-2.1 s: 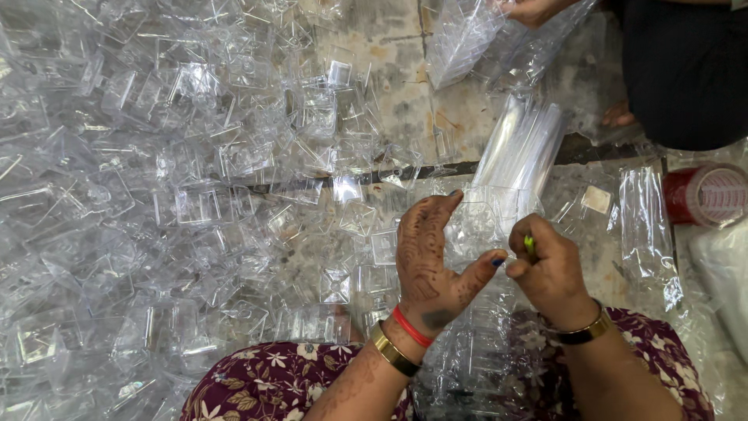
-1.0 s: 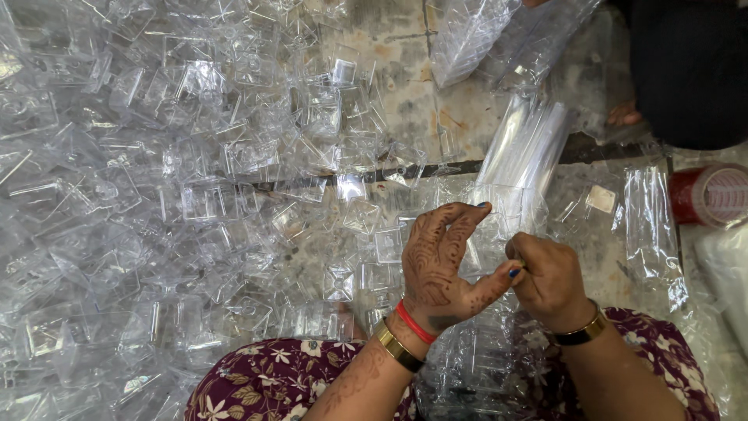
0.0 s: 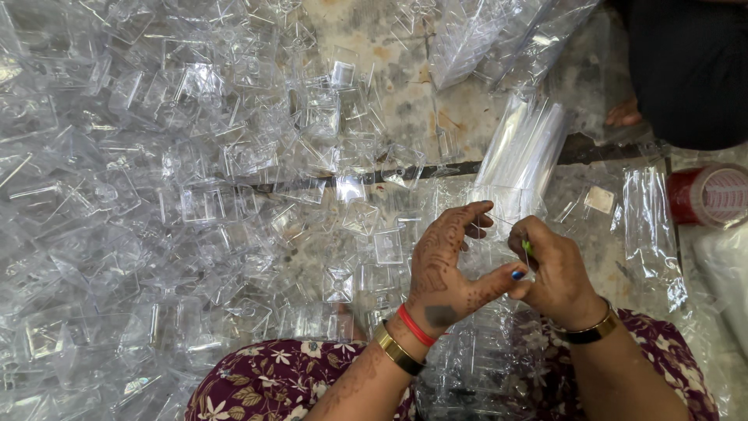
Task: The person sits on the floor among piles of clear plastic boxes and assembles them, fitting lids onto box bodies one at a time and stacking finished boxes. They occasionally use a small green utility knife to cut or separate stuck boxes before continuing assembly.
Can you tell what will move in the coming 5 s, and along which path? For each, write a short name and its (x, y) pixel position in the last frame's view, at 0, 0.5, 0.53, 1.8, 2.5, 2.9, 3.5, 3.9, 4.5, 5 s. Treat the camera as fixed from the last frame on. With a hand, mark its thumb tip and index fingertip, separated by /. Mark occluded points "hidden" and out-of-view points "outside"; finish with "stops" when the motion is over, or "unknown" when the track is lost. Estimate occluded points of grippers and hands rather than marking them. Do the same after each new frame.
clear plastic box: (493, 243) (491, 244) (491, 244) (488, 238) (484, 233) (498, 242) (501, 253) (504, 262) (493, 256) (493, 268)
left hand: (527, 275)/(490, 202) (521, 274)/(483, 210) (520, 274)/(483, 210) (521, 273)/(475, 195) (519, 269)/(465, 197) (487, 251)/(485, 203) (491, 259)/(497, 218) (504, 271)/(509, 233) (458, 234)/(484, 223) (472, 235)/(492, 243)
right hand: (513, 291)/(516, 242) (507, 276)/(519, 254) (507, 273)/(519, 254) (514, 273)/(515, 252) (515, 261)/(514, 264) (526, 250)/(512, 239) (524, 249)/(517, 248) (528, 244)/(517, 244) (535, 266)/(508, 252) (515, 311)/(511, 259)

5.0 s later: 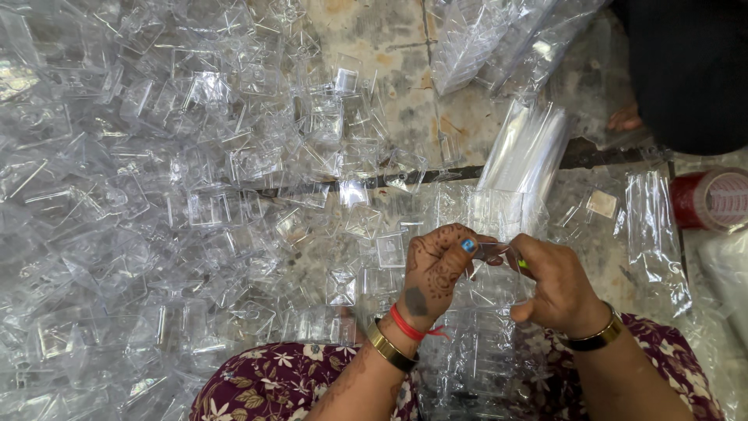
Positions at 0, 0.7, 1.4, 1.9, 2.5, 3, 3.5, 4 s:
small green utility knife: (522, 264) (530, 273) (539, 283) (560, 266) (565, 253) (574, 256) (569, 263) (566, 263)
clear plastic box: (493, 271) (489, 262) (493, 263) (501, 247) (508, 225) (514, 217) stops
left hand: (471, 238)/(492, 246) (460, 231)/(475, 240) (464, 235)/(479, 231) (478, 241)/(490, 222) (498, 253)/(484, 227) (493, 240)/(475, 199) (502, 248)/(476, 200) (498, 244)/(474, 203)
right hand: (515, 313)/(511, 262) (511, 293)/(522, 279) (504, 298)/(511, 234) (528, 274)/(528, 229) (545, 252)/(537, 222) (548, 242)/(553, 205) (539, 246)/(548, 209) (534, 245)/(548, 207)

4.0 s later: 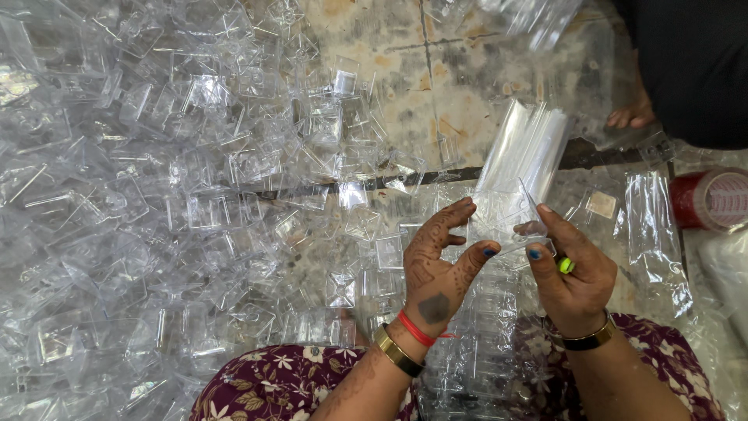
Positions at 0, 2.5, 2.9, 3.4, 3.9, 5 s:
small green utility knife: (565, 265) (498, 286) (503, 311) (515, 292) (527, 266) (540, 293)
clear plastic box: (507, 218) outside outside hidden hidden hidden
clear plastic box: hidden hidden hidden (414, 274) (470, 250) (475, 266)
left hand: (497, 247)/(472, 205) outside outside (415, 284)/(408, 249) (479, 268)/(455, 218) (449, 257)/(465, 227)
right hand: (533, 247)/(546, 209) (497, 288)/(485, 277) (495, 320)/(482, 291) (482, 290)/(486, 259) (490, 262)/(495, 214) (491, 287)/(500, 255)

